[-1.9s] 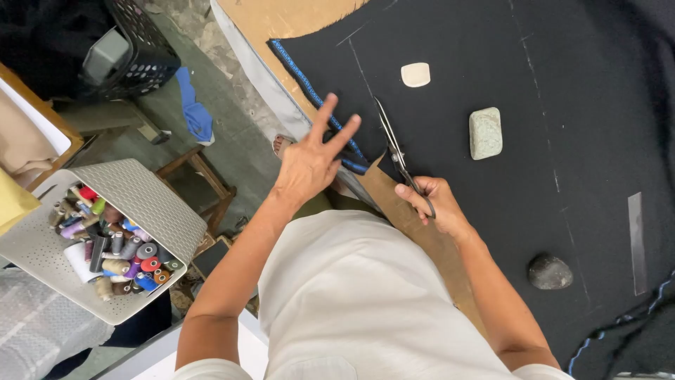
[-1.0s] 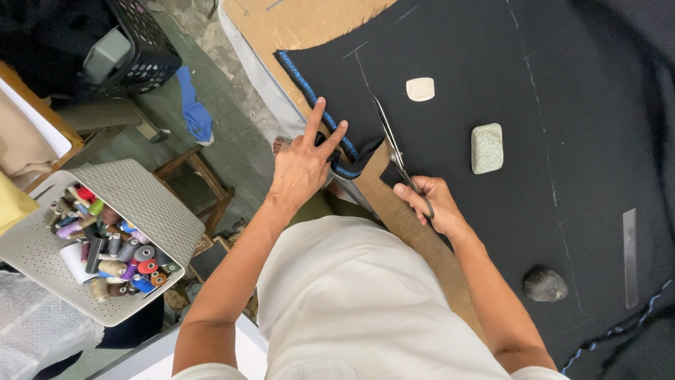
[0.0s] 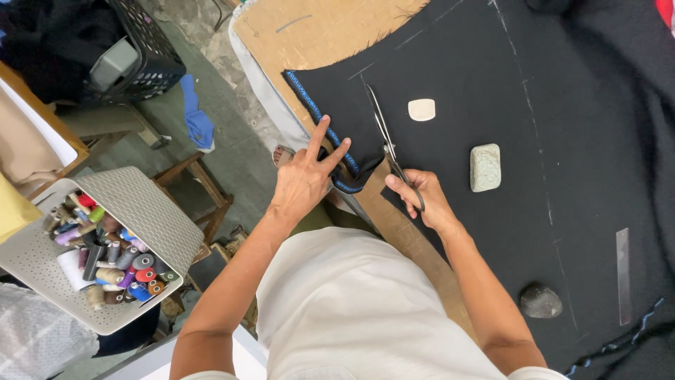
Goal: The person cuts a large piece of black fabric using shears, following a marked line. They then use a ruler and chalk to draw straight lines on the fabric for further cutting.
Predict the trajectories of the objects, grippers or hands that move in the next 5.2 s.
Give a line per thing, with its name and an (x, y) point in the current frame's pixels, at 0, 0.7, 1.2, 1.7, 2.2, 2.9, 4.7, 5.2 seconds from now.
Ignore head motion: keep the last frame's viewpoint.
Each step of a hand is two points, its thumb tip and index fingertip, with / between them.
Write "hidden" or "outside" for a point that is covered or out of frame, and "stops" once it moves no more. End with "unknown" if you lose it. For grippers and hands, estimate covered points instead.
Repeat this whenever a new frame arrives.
metal tailor's shears: (389, 148) (386, 137) (383, 124) (380, 115) (377, 112) (401, 209) (353, 242) (450, 371)
left hand: (324, 167)/(348, 141) (322, 165)/(348, 142) (321, 164)/(347, 141) (322, 165)/(347, 141) (327, 169)/(346, 142) (338, 124)/(343, 125) (175, 49)/(161, 10) (428, 325)/(461, 311)
right hand: (387, 178)/(403, 198) (382, 169)/(400, 187) (382, 152)/(399, 176) (377, 143)/(395, 167) (371, 143)/(393, 163) (391, 239)/(413, 264) (324, 264)/(329, 283) (431, 373)/(413, 376)

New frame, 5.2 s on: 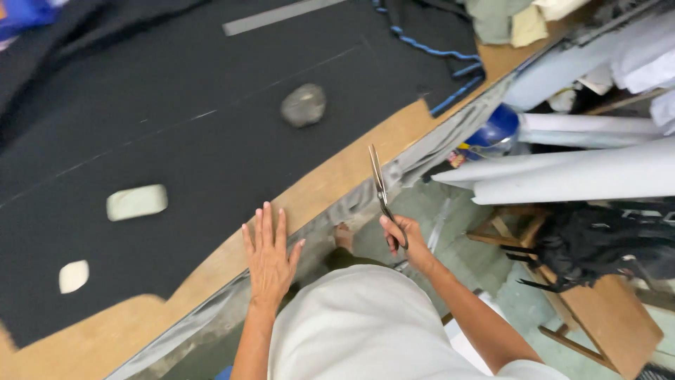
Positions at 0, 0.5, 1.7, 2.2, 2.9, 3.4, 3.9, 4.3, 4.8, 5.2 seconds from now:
metal tailor's shears: (382, 195) (427, 145) (424, 25) (414, 5) (408, 6) (406, 7) (407, 7) (405, 9) (401, 11) (401, 14)
left hand: (303, 240)/(283, 211) (353, 167)/(345, 145) (391, 62)/(385, 43) (400, 55)/(386, 43) stops
right hand: (381, 218)/(387, 236) (447, 147)/(435, 176) (436, 9)/(457, 19) outside outside outside outside (435, 2)/outside (431, 6)/outside (430, 9)/outside

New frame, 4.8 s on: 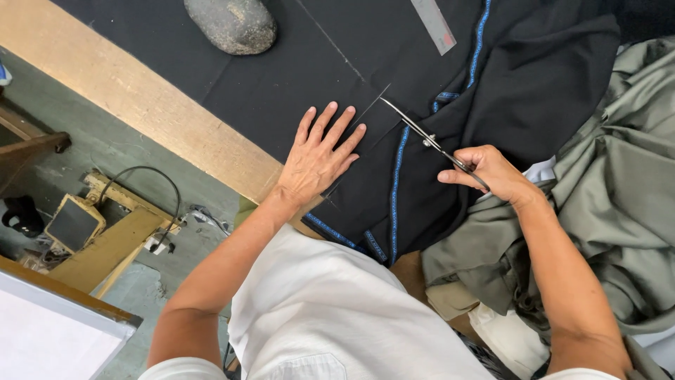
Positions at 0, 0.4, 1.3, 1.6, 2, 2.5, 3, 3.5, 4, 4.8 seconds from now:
metal tailor's shears: (431, 140) (427, 141) (426, 144) (425, 143) (425, 143) (427, 143) (428, 141) (413, 131) (412, 130) (400, 112)
left hand: (360, 155)/(367, 125) (359, 154)/(368, 125) (359, 154)/(368, 125) (359, 154)/(367, 125) (360, 153)/(367, 125) (359, 153)/(367, 126) (358, 153)/(366, 125) (343, 136)/(298, 76) stops
right hand: (441, 180)/(467, 182) (438, 179)/(464, 182) (436, 180)/(459, 186) (436, 179)/(460, 186) (435, 182)/(460, 186) (439, 180)/(462, 184) (440, 173)/(460, 182) (422, 164)/(458, 166) (421, 164)/(456, 168) (410, 146)/(432, 158)

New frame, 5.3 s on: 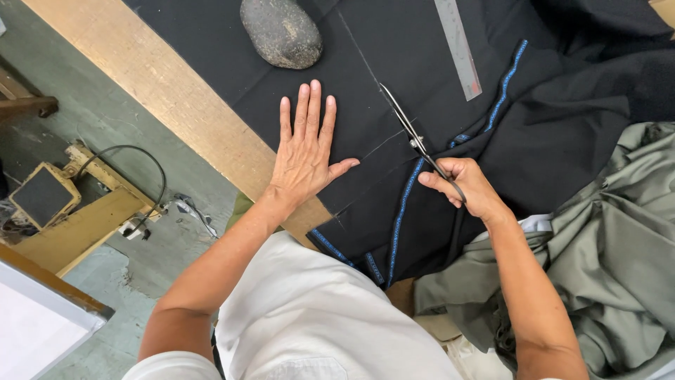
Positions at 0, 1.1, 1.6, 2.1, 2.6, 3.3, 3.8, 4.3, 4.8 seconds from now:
metal tailor's shears: (418, 141) (408, 129) (402, 116) (400, 111) (393, 104) (385, 89) (378, 71) (375, 68) (369, 54)
left hand: (362, 162)/(335, 96) (361, 163)/(333, 97) (361, 162)/(333, 96) (360, 163)/(334, 97) (360, 161)/(334, 96) (359, 165)/(333, 97) (359, 164)/(333, 95) (306, 118)/(271, 54) (262, 93)/(198, 19)
right hand: (421, 178)/(440, 190) (410, 168)/(430, 180) (405, 151)/(425, 167) (401, 144)/(421, 162) (393, 141)/(417, 157) (385, 128)/(409, 143) (379, 104)/(402, 126) (376, 101)/(398, 124) (369, 92)/(393, 112)

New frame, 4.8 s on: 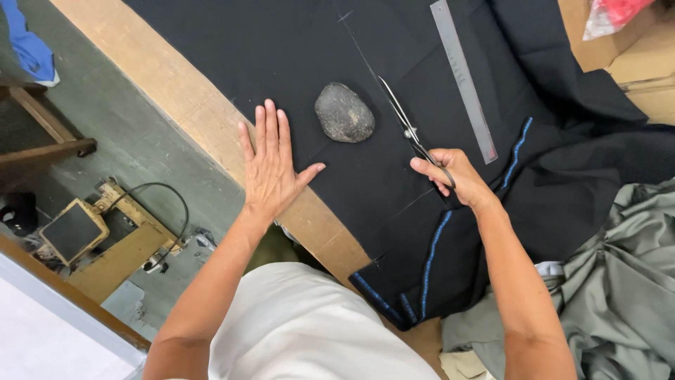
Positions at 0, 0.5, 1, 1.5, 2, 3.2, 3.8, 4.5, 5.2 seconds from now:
metal tailor's shears: (412, 133) (410, 131) (411, 131) (408, 123) (402, 118) (390, 92) (385, 80) (383, 77) (375, 66)
left hand: (329, 165)/(284, 111) (327, 164)/(286, 110) (328, 164)/(286, 110) (328, 165)/(286, 110) (327, 164)/(285, 109) (326, 163)/(284, 108) (325, 161)/(284, 108) (305, 132)/(260, 82) (274, 96)/(218, 41)
right hand: (412, 162)/(432, 178) (409, 163)/(427, 176) (410, 165)/(431, 177) (408, 153)/(427, 168) (402, 154)/(424, 164) (390, 123)/(411, 139) (385, 111)/(406, 129) (384, 107)/(404, 125) (371, 106)/(394, 116)

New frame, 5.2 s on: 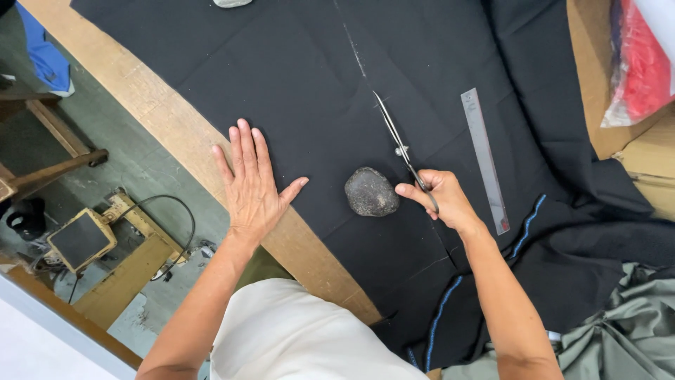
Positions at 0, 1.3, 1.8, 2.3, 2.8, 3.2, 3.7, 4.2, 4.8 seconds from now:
metal tailor's shears: (404, 151) (392, 123) (389, 118) (383, 110) (377, 91) (375, 89) (370, 78) (362, 60) (357, 48)
right hand: (397, 188)/(418, 200) (389, 155)/(408, 173) (386, 149)/(405, 169) (377, 145)/(397, 163) (375, 123)/(394, 147) (374, 120)/(393, 145) (365, 115)/(387, 134) (359, 92)/(380, 118) (356, 79)/(378, 108)

